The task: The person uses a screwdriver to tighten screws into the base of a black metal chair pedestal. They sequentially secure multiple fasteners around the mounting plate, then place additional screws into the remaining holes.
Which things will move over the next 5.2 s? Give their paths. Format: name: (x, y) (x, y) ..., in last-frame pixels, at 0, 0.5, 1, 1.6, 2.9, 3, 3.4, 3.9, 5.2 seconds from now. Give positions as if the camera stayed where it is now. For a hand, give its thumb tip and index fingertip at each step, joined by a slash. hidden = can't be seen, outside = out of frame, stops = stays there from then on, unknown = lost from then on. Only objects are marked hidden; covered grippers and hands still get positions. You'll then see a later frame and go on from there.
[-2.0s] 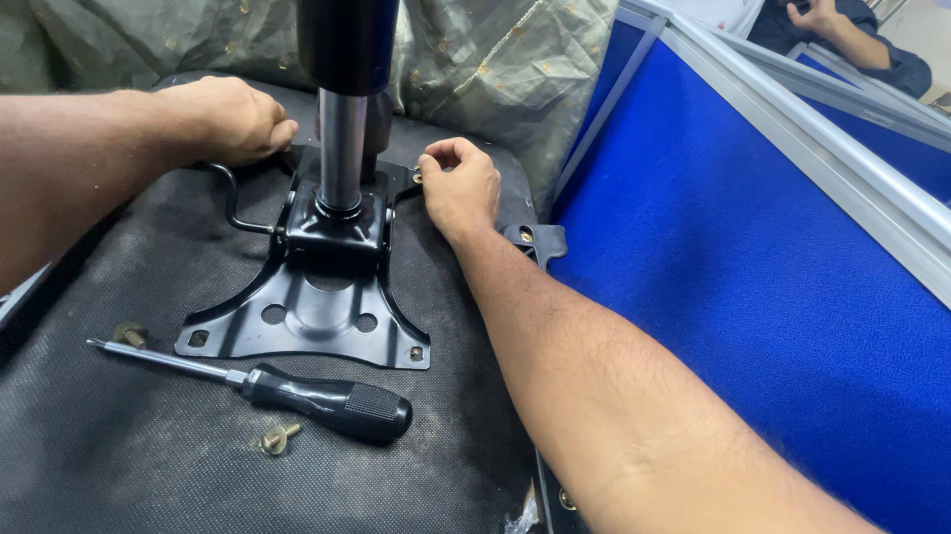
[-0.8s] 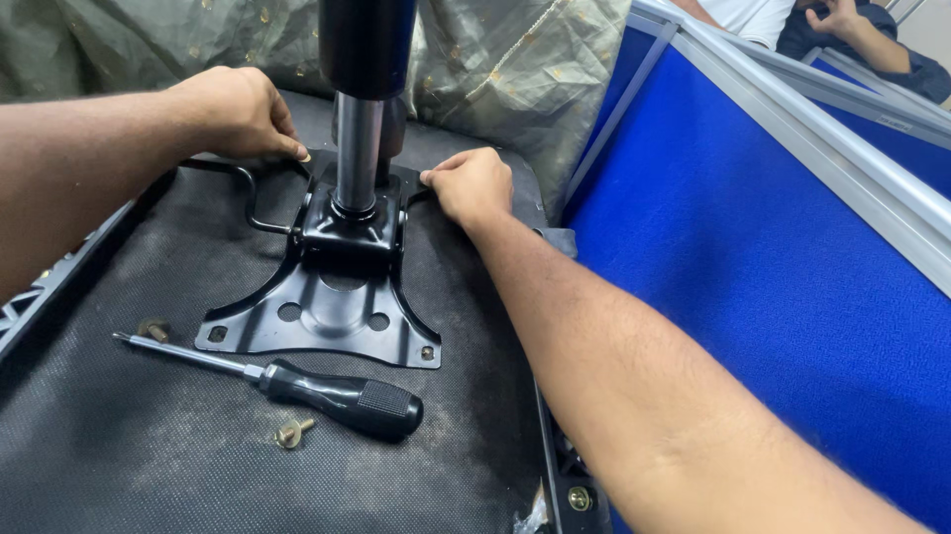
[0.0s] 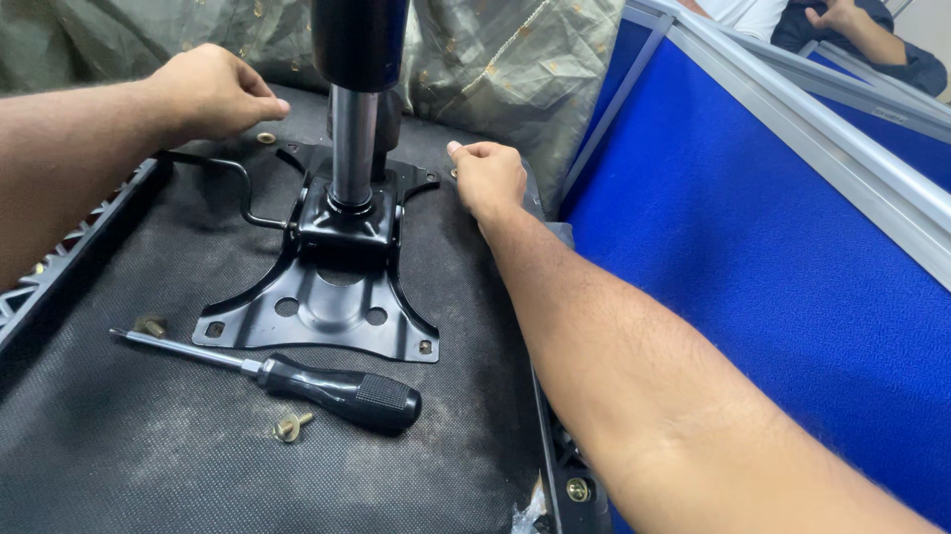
small brass washer: (266, 138) (266, 138) (266, 138) (266, 138) (266, 138) (266, 138) (277, 128) (292, 138) (305, 139)
left hand: (281, 113)/(265, 111) (310, 170)/(253, 197) (317, 173)/(257, 195) (312, 167)/(253, 188) (271, 111)/(268, 101) (277, 116)/(274, 101) (280, 119)/(277, 109) (296, 129)/(285, 115) (293, 115)/(308, 114)
right hand: (448, 149)/(455, 160) (401, 195)/(405, 194) (404, 191)/(407, 194) (418, 180)/(411, 189) (454, 154)/(450, 152) stops

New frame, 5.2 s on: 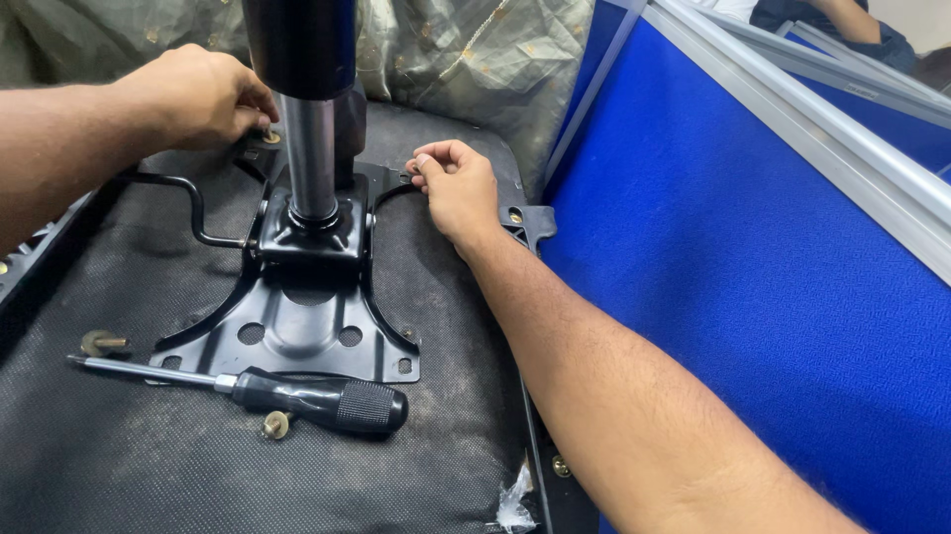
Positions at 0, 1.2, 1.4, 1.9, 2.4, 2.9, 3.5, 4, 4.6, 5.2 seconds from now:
left hand: (252, 119)/(269, 115) (260, 129)/(278, 117) (274, 133)/(253, 106) (271, 133)/(249, 113) (263, 130)/(245, 117) (265, 135)/(266, 121) (271, 134)/(252, 112) (264, 134)/(269, 123) (267, 136)/(247, 116) (272, 127)/(258, 97)

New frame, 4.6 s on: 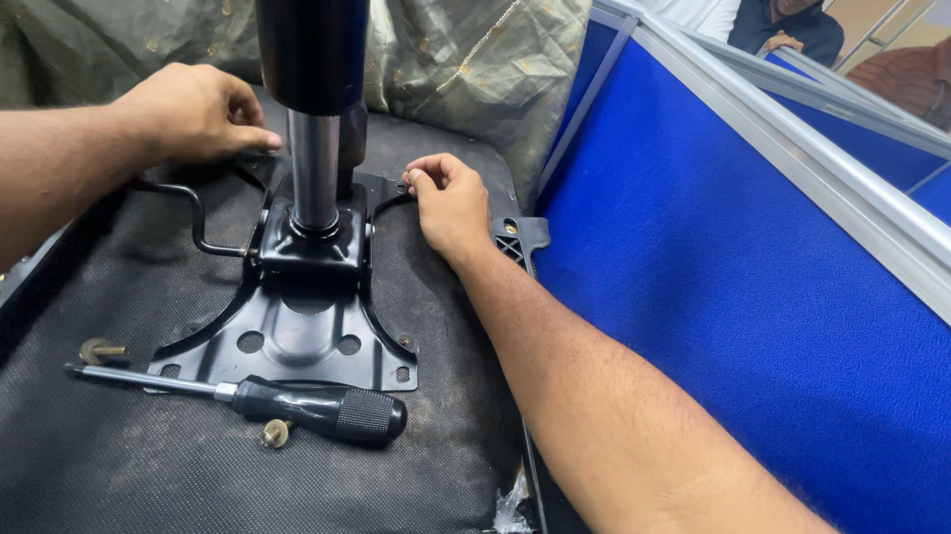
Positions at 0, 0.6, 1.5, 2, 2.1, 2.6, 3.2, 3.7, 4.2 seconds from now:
small brass washer: (407, 178) (408, 177) (432, 168) (423, 169) (415, 172) (398, 171) (395, 174) (393, 174) hidden
left hand: (266, 146)/(245, 126) (271, 137)/(257, 108) (251, 146)/(267, 137) (253, 145)/(270, 136) (255, 145)/(270, 136) (254, 144)/(268, 136) (253, 143)/(266, 135) (245, 142)/(271, 137) (261, 147)/(266, 106)
right hand: (413, 173)/(409, 170) (414, 173)/(410, 170) (446, 159)/(446, 151) (432, 157)/(426, 148) (425, 158)/(418, 150) (406, 163)/(397, 156) (393, 164)/(405, 162) (392, 161)/(407, 165) (388, 164)/(413, 170)

